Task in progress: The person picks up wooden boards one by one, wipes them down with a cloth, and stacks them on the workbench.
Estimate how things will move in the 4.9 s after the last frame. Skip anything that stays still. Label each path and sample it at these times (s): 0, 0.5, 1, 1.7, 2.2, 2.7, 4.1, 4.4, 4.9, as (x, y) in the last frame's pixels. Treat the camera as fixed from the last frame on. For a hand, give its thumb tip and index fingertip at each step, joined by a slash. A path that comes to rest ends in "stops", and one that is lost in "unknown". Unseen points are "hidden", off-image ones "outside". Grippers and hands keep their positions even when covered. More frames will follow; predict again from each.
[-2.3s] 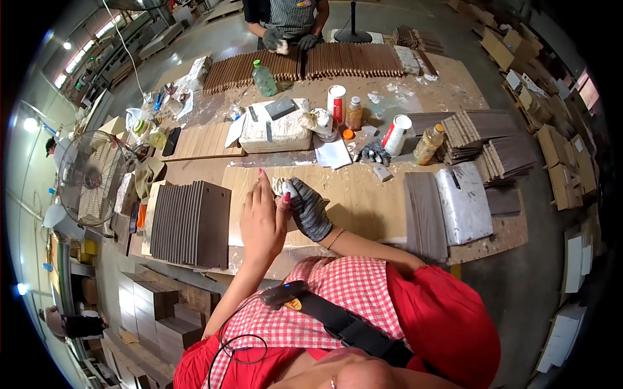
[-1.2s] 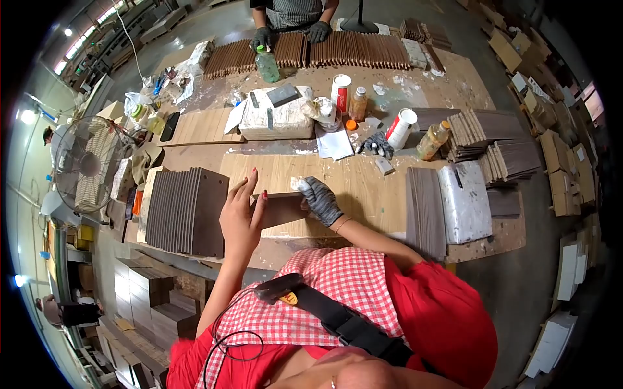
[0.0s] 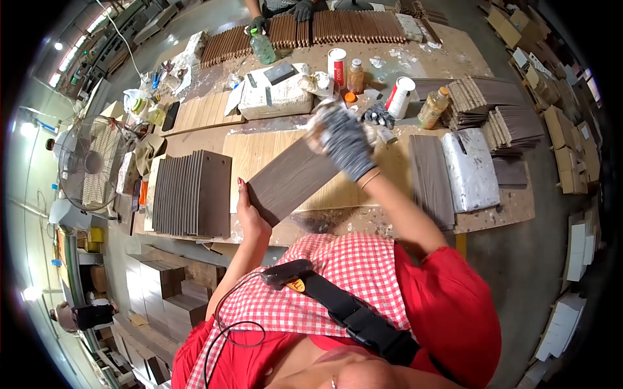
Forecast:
stained white cloth: (319, 126) (396, 152) (319, 168) (417, 148) (365, 156) (336, 180) (304, 171) (358, 142) (325, 160)
dark wood-grain board: (296, 176) (305, 156) (317, 143) (334, 168) (330, 186) (324, 187) (356, 159) (333, 179) (344, 151)
left hand: (240, 183)/(257, 178) (239, 173)/(260, 166) (261, 170)/(277, 162) (312, 208)/(312, 192) (310, 226)/(293, 194) (303, 224)/(288, 198) (312, 192)/(312, 196) (317, 194)/(315, 188) (303, 179)/(308, 174)
right hand: (325, 131)/(320, 117) (403, 134)/(395, 133) (329, 180)/(329, 171) (426, 139)/(422, 133) (368, 155)/(363, 150) (340, 196)/(333, 189) (306, 178)/(296, 167) (358, 154)/(353, 138) (329, 169)/(328, 152)

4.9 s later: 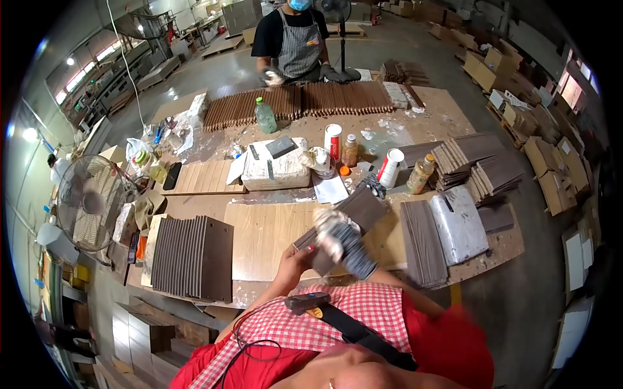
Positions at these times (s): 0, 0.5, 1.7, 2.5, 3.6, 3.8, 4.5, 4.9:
stained white cloth: (328, 231) (322, 249) (432, 264) (481, 283) (423, 241) (420, 242) (421, 232) (419, 234)
dark wood-grain board: (346, 223) (341, 231) (365, 279) (417, 242) stops
dark wood-grain board: (218, 259) (218, 259) (218, 259) (218, 259) (218, 259) (218, 259) (223, 248) (227, 250)
left hand: (309, 249)/(313, 244) (302, 262)/(307, 257) (317, 292)/(322, 287) (408, 279)/(406, 265) (220, 263)/(204, 249) (217, 274)/(194, 260) (220, 278)/(209, 264) (224, 275)/(221, 272)
right hand: (332, 240)/(331, 224) (322, 256)/(319, 240) (427, 263)/(430, 254) (475, 273)/(483, 267) (426, 247)/(430, 236) (423, 251)/(429, 241) (422, 239)/(424, 228) (422, 233)/(419, 227)

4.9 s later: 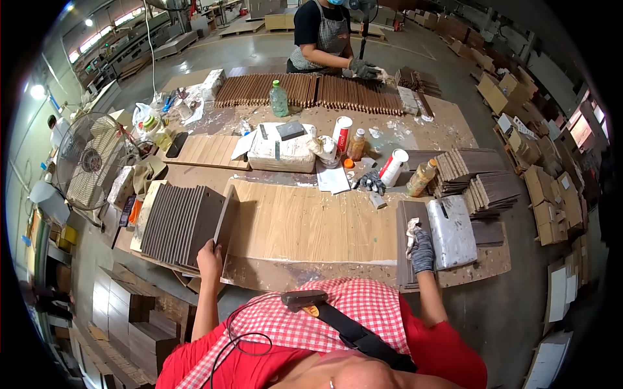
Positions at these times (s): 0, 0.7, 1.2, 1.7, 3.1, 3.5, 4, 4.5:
stained white cloth: (413, 234) (331, 228) (346, 223) (326, 227) (300, 247) (329, 231) (294, 247) (295, 243)
dark wood-grain board: (225, 222) (328, 241) (321, 240) (320, 237) (327, 235) (319, 238) (327, 233) (323, 236)
left hand: (219, 246)/(216, 243) (308, 245)/(313, 245) (288, 236)/(298, 240) (288, 238)/(292, 237) (295, 244)/(291, 239) (288, 238)/(293, 238) (282, 232)/(299, 235) (273, 230)/(291, 234)
right hand: (416, 233)/(414, 227) (338, 227)/(330, 219) (346, 231)/(347, 217) (322, 241)/(319, 226) (300, 250)/(293, 231) (333, 231)/(330, 220) (292, 252)/(292, 235) (295, 244)/(297, 231)

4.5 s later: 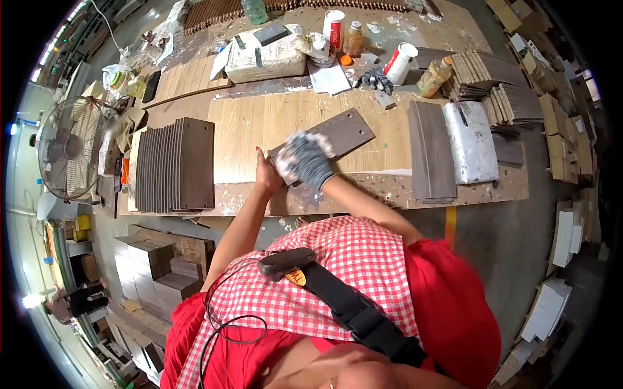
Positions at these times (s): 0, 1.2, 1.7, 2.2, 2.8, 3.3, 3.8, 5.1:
stained white cloth: (292, 158) (299, 144) (395, 118) (355, 138) (354, 138) (311, 157) (316, 156) (340, 135)
dark wood-grain board: (324, 145) (350, 136) (340, 145) (325, 158) (326, 156) (340, 148) (342, 149) (329, 163)
left hand: (263, 147)/(286, 147) (289, 162)/(292, 157) (302, 169)/(308, 157) (298, 190)/(272, 151) (293, 170)/(303, 167) (302, 175)/(311, 173) (305, 179)/(313, 177) (305, 184)/(305, 171)
right hand: (291, 159)/(292, 143) (314, 124)/(308, 130) (399, 104)/(392, 106) (357, 139)/(353, 127) (352, 135)/(349, 125) (304, 173)/(296, 155) (310, 168)/(305, 150) (334, 133)/(336, 131)

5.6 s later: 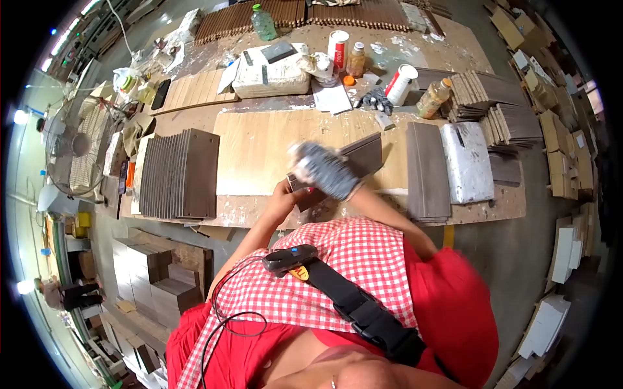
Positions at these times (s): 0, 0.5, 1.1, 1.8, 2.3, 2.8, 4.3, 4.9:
stained white cloth: (302, 161) (378, 131) (314, 172) (355, 151) (371, 149) (412, 142) (467, 150) (422, 157)
dark wood-grain board: (343, 168) (337, 175) (360, 164) (335, 176) (333, 177) (328, 138) (428, 173) (428, 173)
dark wood-grain board: (201, 174) (201, 174) (201, 174) (201, 174) (201, 174) (201, 174) (201, 174) (222, 173)
left hand: (305, 189)/(305, 179) (312, 194)/(313, 187) (315, 194)/(317, 184) (318, 195)/(312, 190) (314, 195)/(312, 188) (278, 159)/(287, 156) (199, 196)/(180, 176) (207, 195)/(208, 192)
right hand: (297, 162)/(297, 156) (382, 131)/(380, 124) (320, 174)/(322, 161) (373, 146)/(347, 146) (372, 146)/(368, 141) (423, 139)/(414, 129) (465, 153)/(468, 153) (426, 154)/(420, 145)

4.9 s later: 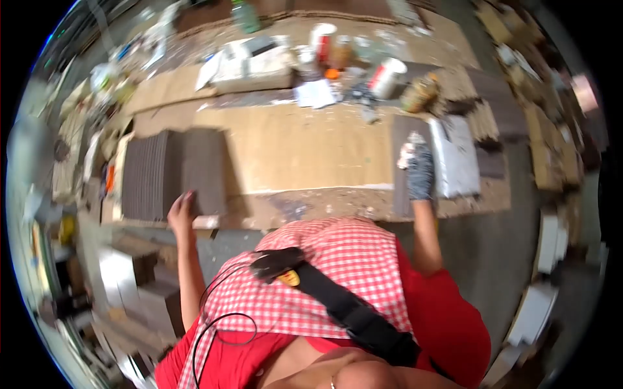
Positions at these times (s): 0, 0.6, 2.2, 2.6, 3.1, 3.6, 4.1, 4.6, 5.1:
stained white cloth: (408, 152) (304, 149) (325, 167) (281, 152) (390, 142) (382, 156) (445, 154) (442, 141) (413, 146)
dark wood-grain board: (202, 172) (291, 178) (284, 174) (305, 166) (309, 167) (349, 149) (425, 173) stops
dark wood-grain board: (174, 171) (174, 171) (174, 171) (174, 171) (174, 171) (174, 171) (174, 171) (188, 170) (212, 165)
left hand: (188, 196)/(189, 193) (252, 174)/(263, 187) (262, 210)/(259, 188) (269, 190)/(267, 184) (268, 193)/(267, 187) (290, 194)/(293, 183) (184, 207)/(155, 195) (185, 209)/(168, 193) (190, 196)/(188, 192)
right hand: (412, 149)/(406, 140) (301, 162)/(294, 155) (324, 170)/(316, 163) (284, 154)/(279, 136) (392, 140)/(384, 134) (387, 153)/(379, 149) (446, 147)/(442, 144) (442, 143)/(449, 137) (397, 158)/(419, 137)

